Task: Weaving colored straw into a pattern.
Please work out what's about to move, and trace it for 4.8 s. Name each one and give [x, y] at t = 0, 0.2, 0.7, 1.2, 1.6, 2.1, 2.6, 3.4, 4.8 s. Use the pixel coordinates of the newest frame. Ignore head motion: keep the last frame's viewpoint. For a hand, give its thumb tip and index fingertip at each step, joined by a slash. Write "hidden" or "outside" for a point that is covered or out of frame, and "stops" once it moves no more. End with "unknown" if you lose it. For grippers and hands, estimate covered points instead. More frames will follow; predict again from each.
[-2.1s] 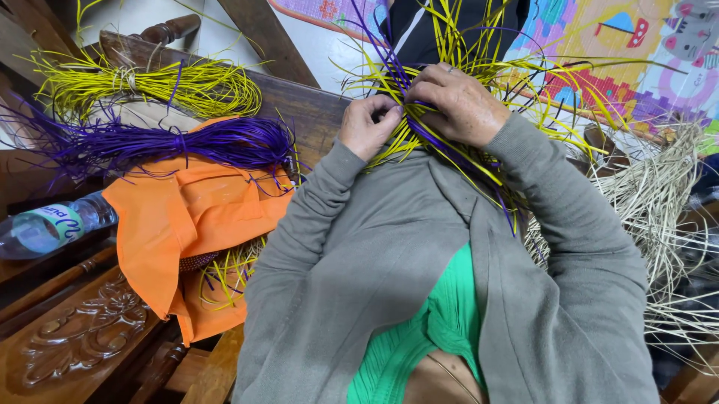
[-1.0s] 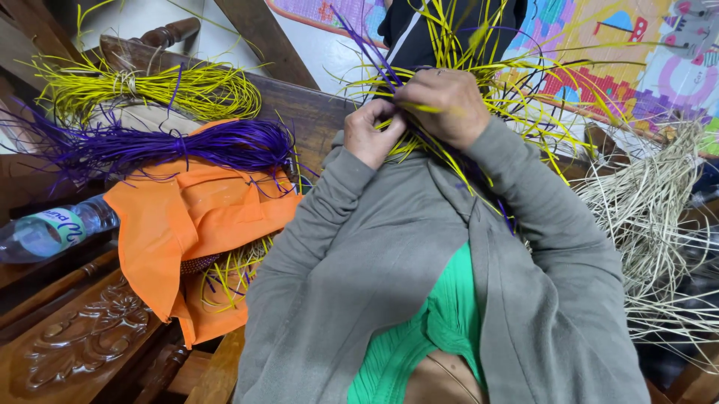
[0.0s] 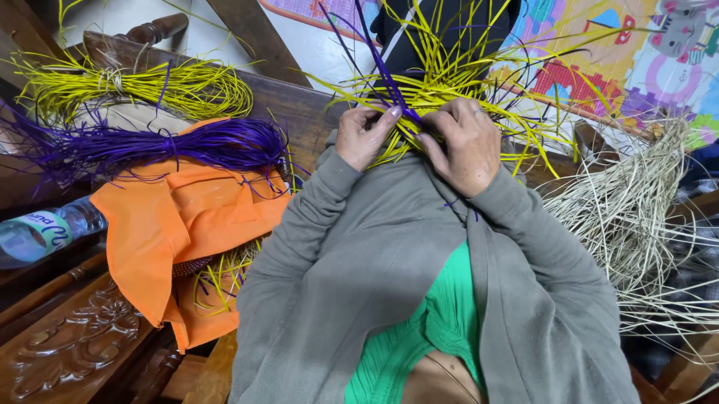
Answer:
yellow and purple straw weaving: [434, 101] [435, 101] [433, 103] [433, 101] [437, 102] [444, 106] [436, 107] [434, 116] [439, 99]
left hand: [396, 111]/[396, 111] [395, 111]/[399, 114] [406, 119]/[408, 118] [406, 120]/[406, 114] [412, 127]/[410, 118] [405, 129]/[406, 118] [410, 123]/[409, 115] [393, 127]/[390, 117] [407, 111]/[414, 104]
right hand: [421, 139]/[429, 120] [415, 135]/[421, 119] [419, 148]/[409, 135] [418, 129]/[414, 106] [422, 129]/[421, 112] [422, 135]/[427, 126] [417, 152]/[421, 143] [359, 211]/[354, 194] [442, 137]/[442, 98]

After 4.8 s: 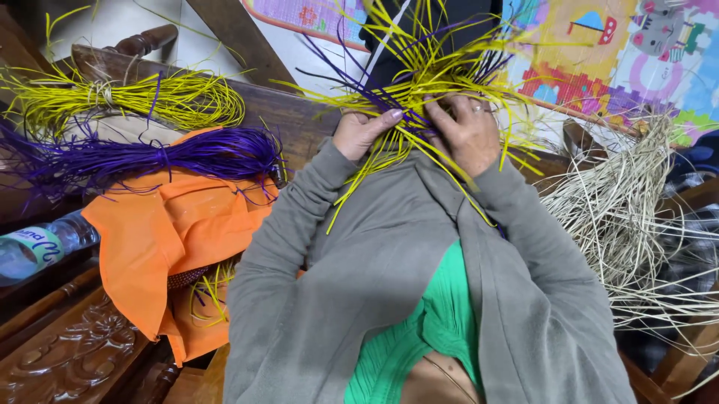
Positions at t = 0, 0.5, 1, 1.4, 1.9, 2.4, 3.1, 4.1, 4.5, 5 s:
yellow and purple straw weaving: [427, 101] [423, 99] [421, 98] [422, 99] [426, 96] [426, 95] [416, 92] [416, 91] [417, 88] [421, 94]
left hand: [396, 114]/[403, 107] [387, 113]/[384, 124] [384, 114]/[391, 110] [389, 117]/[394, 109] [393, 117]/[396, 108] [395, 126]/[390, 119] [388, 112]/[392, 107] stops
right hand: [431, 138]/[430, 100] [431, 136]/[434, 99] [430, 136]/[434, 99] [431, 137]/[435, 100] [449, 137]/[440, 112] [394, 123]/[390, 106] [400, 136]/[396, 128] [401, 122]/[404, 112] [404, 121]/[408, 110] [402, 138]/[401, 130]

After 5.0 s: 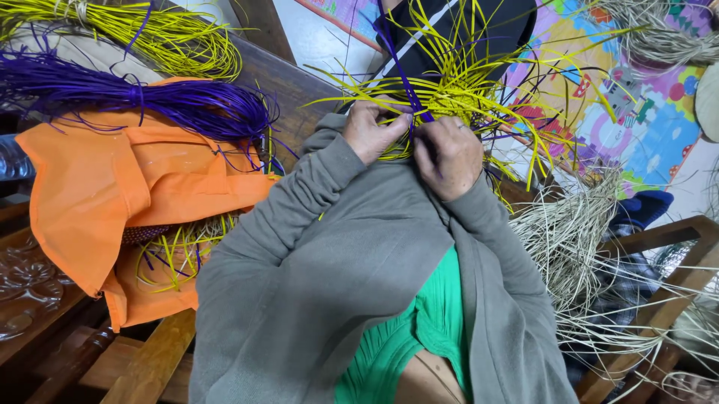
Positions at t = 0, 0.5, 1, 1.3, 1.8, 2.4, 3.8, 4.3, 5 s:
right hand: [420, 141]/[421, 132] [429, 108]/[419, 104] [436, 120]/[425, 107] [419, 115]/[417, 101] [421, 135]/[423, 123] [418, 140]/[421, 134] [431, 132]/[438, 127] [427, 132]/[437, 126] [429, 117]/[426, 116]

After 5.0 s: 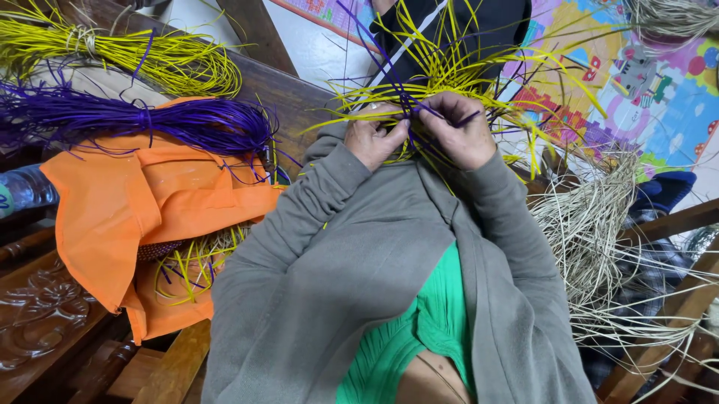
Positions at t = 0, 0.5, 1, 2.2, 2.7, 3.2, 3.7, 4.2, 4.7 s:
left hand: [407, 124]/[402, 113] [409, 122]/[409, 108] [407, 127]/[407, 110] [411, 120]/[410, 112] [413, 124]/[416, 114] [414, 125]/[415, 117] [414, 125]/[417, 115] [414, 128]/[412, 114] [416, 130]/[412, 111]
right hand: [423, 115]/[420, 114] [430, 124]/[427, 121] [412, 106]/[404, 90] [422, 152]/[425, 145] [430, 137]/[437, 130] [432, 135]/[441, 125] [437, 144]/[438, 130] [417, 114]/[422, 102] [413, 107]/[411, 94]

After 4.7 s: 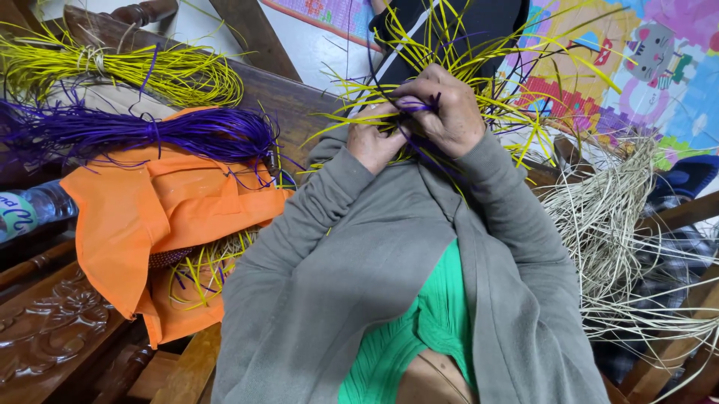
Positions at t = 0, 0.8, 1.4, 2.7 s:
yellow and purple straw weaving: [440, 100] [434, 102] [440, 110] [443, 116]
left hand: [411, 126]/[406, 108] [400, 116]/[402, 107] [411, 128]/[413, 121] [411, 123]/[412, 118]
right hand: [405, 104]/[401, 92] [421, 144]/[420, 135] [421, 152]/[417, 143] [428, 158]/[425, 143]

